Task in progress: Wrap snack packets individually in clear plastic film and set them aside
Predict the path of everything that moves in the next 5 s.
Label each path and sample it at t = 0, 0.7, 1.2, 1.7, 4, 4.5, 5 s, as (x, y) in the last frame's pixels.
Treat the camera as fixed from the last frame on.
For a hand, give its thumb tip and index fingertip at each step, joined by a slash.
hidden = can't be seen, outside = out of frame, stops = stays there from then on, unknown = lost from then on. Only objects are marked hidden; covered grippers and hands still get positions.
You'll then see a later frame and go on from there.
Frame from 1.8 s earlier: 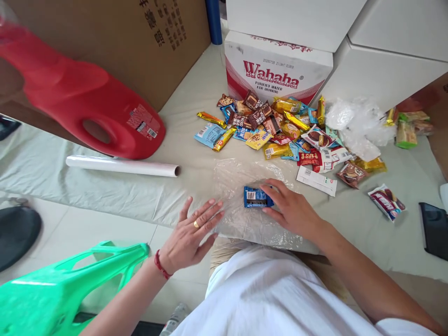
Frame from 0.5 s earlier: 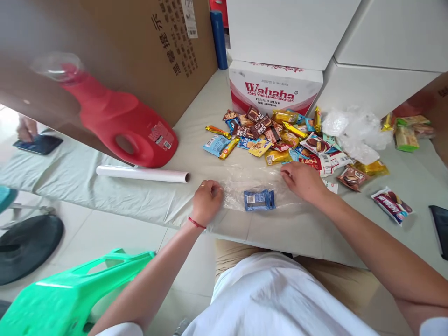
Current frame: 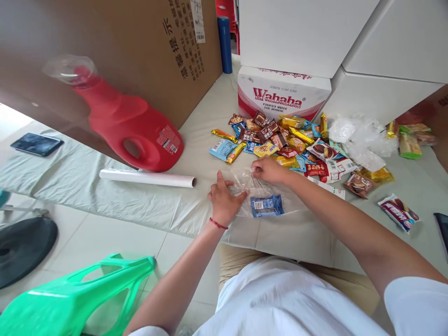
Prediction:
dark blue snack packet: (267, 205) (262, 203) (270, 201) (272, 200) hidden (424, 141) (424, 141)
clear plastic film sheet: (260, 196) (263, 203) (278, 203) (278, 201) hidden (424, 140) (424, 140)
left hand: (247, 191)/(221, 170) (238, 196)/(232, 195) (259, 202)/(261, 212) (268, 201)/(263, 195) unknown
right hand: (254, 176)/(255, 174) (266, 218)/(250, 214) (266, 221)/(257, 219) (293, 199)/(294, 188) unknown

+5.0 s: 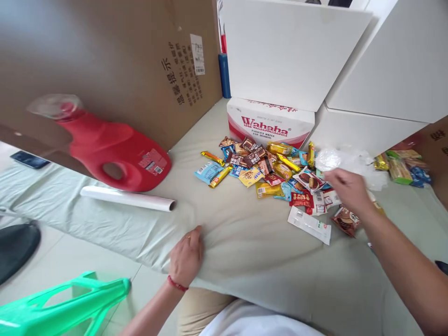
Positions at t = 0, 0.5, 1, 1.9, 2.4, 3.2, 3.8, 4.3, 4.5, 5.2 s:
clear plastic film sheet: (353, 189) (353, 189) (342, 191) (302, 207) (279, 211) (280, 215) (282, 210) (279, 211) (278, 213) (280, 223)
light blue snack packet: (208, 172) (222, 171) (234, 185) stops
gold snack bar: (221, 176) (229, 172) (247, 181) stops
left hand: (195, 238)/(200, 230) (202, 237)/(205, 238) (201, 236)/(205, 238) (267, 226)/(266, 227) (270, 208)/(266, 213) (276, 216)/(272, 219) (269, 211)/(270, 214) (274, 221)/(272, 226) (278, 223)/(271, 222) (261, 208)/(257, 206)
right hand: (324, 174)/(322, 179) (210, 187)/(200, 188) (341, 187)/(336, 184) (309, 206)/(313, 211) (291, 212)/(291, 210) (281, 216)/(280, 215) (289, 216)/(287, 213) (276, 217)/(276, 218) (275, 218)/(274, 217) (300, 217)/(297, 219)

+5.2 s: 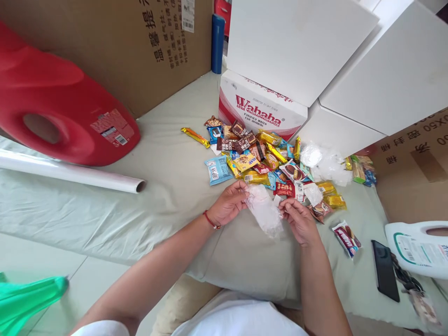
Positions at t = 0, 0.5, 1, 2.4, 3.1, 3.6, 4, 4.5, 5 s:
clear plastic film sheet: (265, 210) (260, 213) (261, 207) (272, 225) (275, 227) (275, 230) (270, 229) (257, 223) (248, 215)
left hand: (252, 194)/(245, 192) (255, 199)/(258, 195) (243, 191)/(248, 192) (269, 226)/(268, 229) (272, 223)/(270, 226) (276, 246)/(272, 230) (269, 231)/(268, 236) (236, 209)/(230, 212) (229, 208)/(225, 214)
right hand: (287, 204)/(282, 206) (270, 200)/(270, 206) (283, 198)/(283, 202) (284, 230)/(281, 232) (280, 239)/(278, 231) (288, 230)/(287, 231) (275, 235)/(273, 230) (307, 230)/(304, 231) (259, 234)/(253, 234)

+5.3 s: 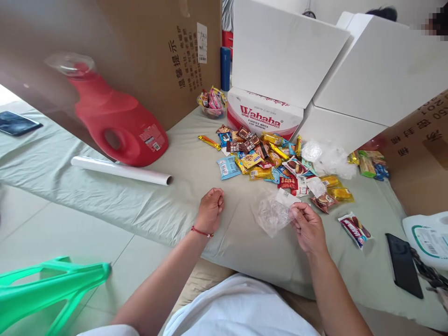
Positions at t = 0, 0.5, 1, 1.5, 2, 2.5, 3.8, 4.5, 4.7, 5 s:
clear plastic film sheet: (274, 212) (256, 207) (239, 204) (233, 207) (226, 220) (253, 230) (243, 223) stops
long white snack packet: (288, 200) (288, 200) (288, 200) (288, 200) (288, 200) (288, 200) (288, 200) (288, 200) (288, 200) (241, 214)
red snack packet with white back: (288, 183) (288, 183) (288, 183) (288, 183) (288, 183) (288, 183) (285, 182) (251, 210) (247, 209) (236, 204)
left hand: (225, 190)/(222, 196) (238, 196)/(233, 199) (237, 209)/(231, 210) (241, 228)/(241, 227) (179, 248)/(168, 251) (235, 212)/(241, 205) (219, 209)/(222, 195) unknown
right hand: (293, 208)/(291, 209) (284, 214)/(280, 212) (266, 247)/(257, 243) (264, 215)/(263, 206) (262, 211)/(262, 215) (291, 216)/(290, 218) (285, 186)/(282, 177) (260, 208)/(257, 210) (249, 211)/(254, 198) (241, 213)/(243, 193)

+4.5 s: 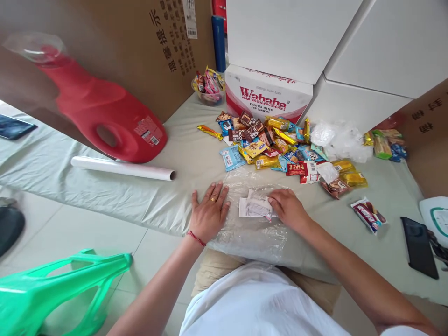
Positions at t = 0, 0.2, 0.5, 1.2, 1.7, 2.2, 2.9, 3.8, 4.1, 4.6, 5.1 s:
clear plastic film sheet: (253, 217) (253, 217) (253, 217) (253, 217) (253, 217) (253, 217) (240, 223) (243, 212) (242, 213) (244, 206) (246, 202)
long white snack packet: (256, 209) (256, 209) (250, 205) (275, 199) (246, 208) (237, 210) (243, 211) (243, 211) (243, 211) (243, 211) (238, 206)
red snack packet with white back: (260, 202) (255, 200) (244, 196) (275, 195) (247, 209) (237, 213) (241, 213) (241, 213) (241, 213) (241, 213) (234, 211)
right hand: (269, 200)/(266, 201) (259, 203)/(263, 189) (250, 205)/(251, 184) (276, 209)/(272, 189) (252, 219)/(246, 198) (240, 225)/(241, 196) (272, 255)/(262, 254) (282, 209)/(279, 217) (278, 203)/(277, 209) (278, 200)/(278, 206) (242, 220)/(231, 214)

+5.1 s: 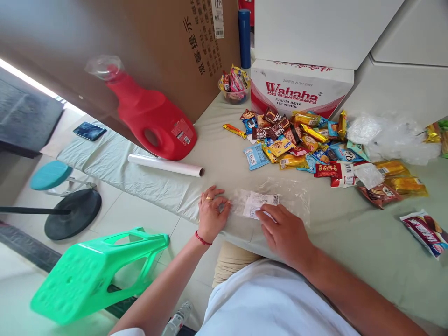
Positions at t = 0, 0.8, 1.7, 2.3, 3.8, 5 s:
long white snack packet: (260, 205) (259, 206) (259, 205) (258, 205) (258, 206) (270, 215)
red snack packet with white back: (256, 209) (254, 209) (254, 206) (253, 207) (253, 207) (270, 217)
left hand: (228, 200)/(230, 204) (254, 170)/(245, 181) (261, 179)/(255, 175) (253, 183)/(247, 181) (198, 204)/(208, 205) (262, 213)/(268, 205)
right hand: (266, 220)/(254, 213) (260, 212)/(252, 202) (264, 212)/(254, 201) (265, 213)/(254, 199) (259, 217)/(253, 199) (272, 200)/(267, 189)

